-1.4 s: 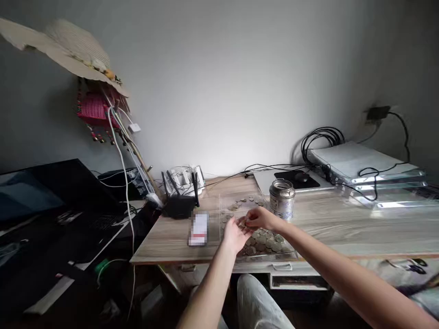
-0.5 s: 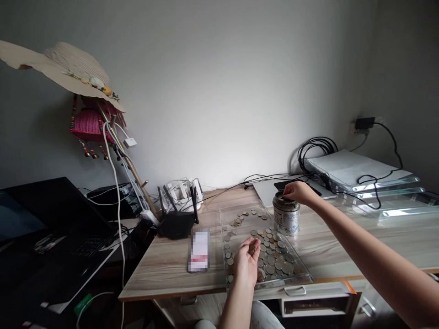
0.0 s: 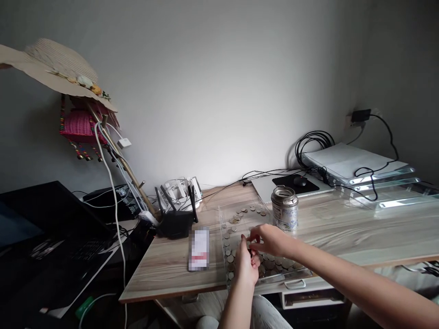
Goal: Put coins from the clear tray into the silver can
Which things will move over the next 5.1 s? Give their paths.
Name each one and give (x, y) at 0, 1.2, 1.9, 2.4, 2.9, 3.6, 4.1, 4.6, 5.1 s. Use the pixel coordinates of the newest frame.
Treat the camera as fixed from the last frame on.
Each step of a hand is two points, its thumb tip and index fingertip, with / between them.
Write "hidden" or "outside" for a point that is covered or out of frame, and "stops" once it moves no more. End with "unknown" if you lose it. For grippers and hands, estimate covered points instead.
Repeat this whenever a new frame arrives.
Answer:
handful of coins: (251, 252) (252, 242) (255, 246) (254, 242) (253, 248) (253, 246) hidden hidden hidden
left hand: (243, 231)/(253, 240) (255, 239)/(253, 234) (257, 251)/(255, 236) (256, 238)/(256, 236) (250, 237)/(252, 235) (244, 236)/(249, 230) (238, 236)/(243, 229) (245, 234)/(251, 228) (248, 236)/(252, 229)
right hand: (252, 244)/(252, 244) (260, 223)/(256, 222) (281, 188)/(276, 188) (282, 190)/(278, 191) (256, 232)/(253, 236) (285, 191)/(283, 193) (253, 249)/(252, 254) (262, 211)/(257, 213) (279, 190)/(278, 190)

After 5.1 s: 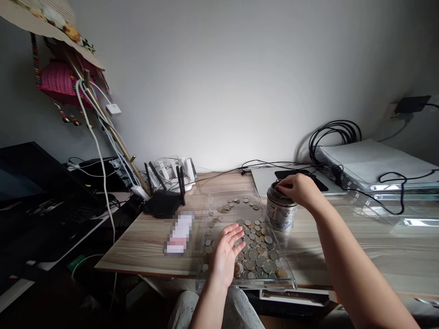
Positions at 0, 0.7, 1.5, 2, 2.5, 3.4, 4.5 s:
handful of coins: hidden (236, 265) (239, 264) (241, 264) (242, 240) (241, 234) (238, 231)
left hand: (230, 232)/(237, 225) (234, 277)/(244, 273) (243, 280)/(243, 271) (244, 279)/(248, 276) (241, 231)/(244, 228) (246, 230)/(245, 235) (243, 232)/(240, 224)
right hand: (278, 186)/(276, 185) (266, 278)/(249, 263) (272, 280)/(258, 278) (281, 277)/(273, 280) (244, 235)/(243, 235) (273, 184)/(271, 183) (247, 235)/(238, 236)

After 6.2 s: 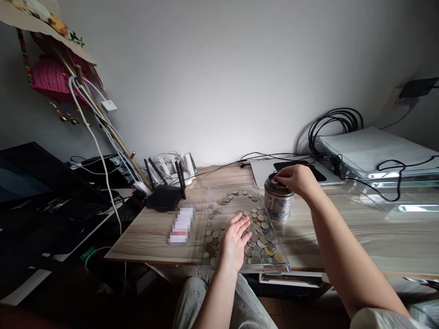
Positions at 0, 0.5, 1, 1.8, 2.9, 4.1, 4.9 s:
handful of coins: hidden hidden hidden (223, 249) (217, 253) (236, 229) (232, 228)
left hand: (236, 222)/(241, 214) (232, 210)/(235, 203) (237, 216)/(235, 206) (222, 265)/(229, 255) (213, 263)/(219, 269) (234, 220)/(235, 220) (231, 224)/(231, 219)
right hand: (276, 178)/(275, 180) (257, 184)/(252, 183) unknown

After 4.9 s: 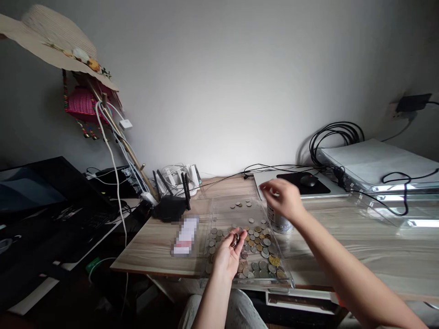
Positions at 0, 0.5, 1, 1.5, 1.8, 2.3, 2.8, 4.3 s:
left hand: (234, 236)/(234, 231) (233, 234)/(235, 231) (234, 233)/(241, 230) (231, 232)/(235, 230) (233, 233)/(240, 230) (232, 232)/(243, 230) (234, 234)/(239, 231) (240, 242)/(241, 231)
right hand: (262, 194)/(259, 193) (236, 236)/(235, 236) (283, 191)/(279, 191) (241, 245)/(237, 240) (250, 208)/(249, 209) (266, 192)/(265, 191) (239, 225)/(239, 227) (265, 194)/(262, 194)

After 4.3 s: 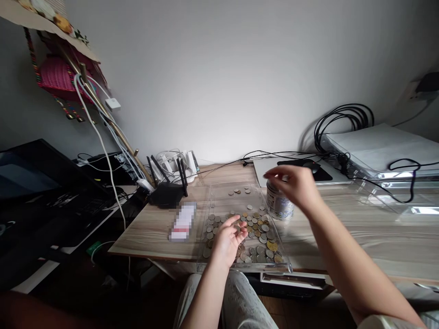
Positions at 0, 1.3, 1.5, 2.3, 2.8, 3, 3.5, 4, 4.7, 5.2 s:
silver coin: hidden (242, 226) (243, 224) (244, 223) (248, 190) (282, 175) hidden hidden hidden hidden
gold coin: hidden hidden hidden (236, 231) (235, 229) (234, 229) (236, 228) (267, 174) (281, 178) (281, 176)
left hand: (238, 229)/(239, 217) (240, 225)/(241, 217) (242, 226)/(241, 217) (235, 221)/(239, 217) (232, 220)/(236, 215) (230, 219)/(236, 214) (225, 216)/(235, 211) (228, 216)/(239, 212) (228, 221)/(230, 218) (236, 233)/(235, 220)
right hand: (266, 180)/(263, 180) (258, 186)/(253, 185) (283, 172)/(282, 171) (264, 185)/(260, 180) (253, 191)/(248, 191) (280, 173)/(280, 173) (257, 190)/(255, 189) (265, 178)/(265, 180) (281, 178)/(281, 180) (282, 177)/(281, 177)

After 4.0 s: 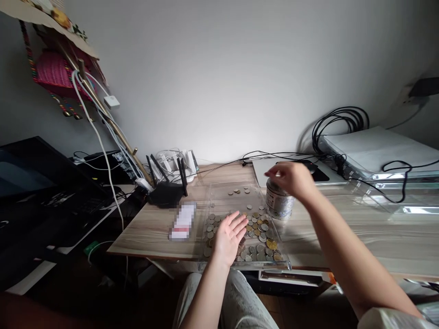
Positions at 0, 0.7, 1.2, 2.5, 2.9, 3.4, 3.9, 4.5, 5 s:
gold coin: (267, 175) (280, 179) (281, 176) hidden hidden hidden hidden hidden hidden
handful of coins: hidden hidden hidden (238, 242) (240, 245) (237, 244) (241, 226) (239, 225) (245, 227)
left hand: (228, 216)/(239, 211) (228, 220)/(230, 217) (236, 232)/(235, 220) (241, 261)/(241, 244) (238, 262)/(242, 258) (243, 250)/(244, 244) (237, 220)/(238, 217) (239, 223)/(238, 218) (245, 217)/(248, 220)
right hand: (265, 178)/(265, 180) (280, 178)/(281, 180) (282, 177)/(281, 177) (269, 258)/(254, 244) (278, 257)/(266, 255) (275, 259)/(266, 259) (246, 225)/(242, 222) (276, 175)/(275, 176) (261, 188)/(260, 188)

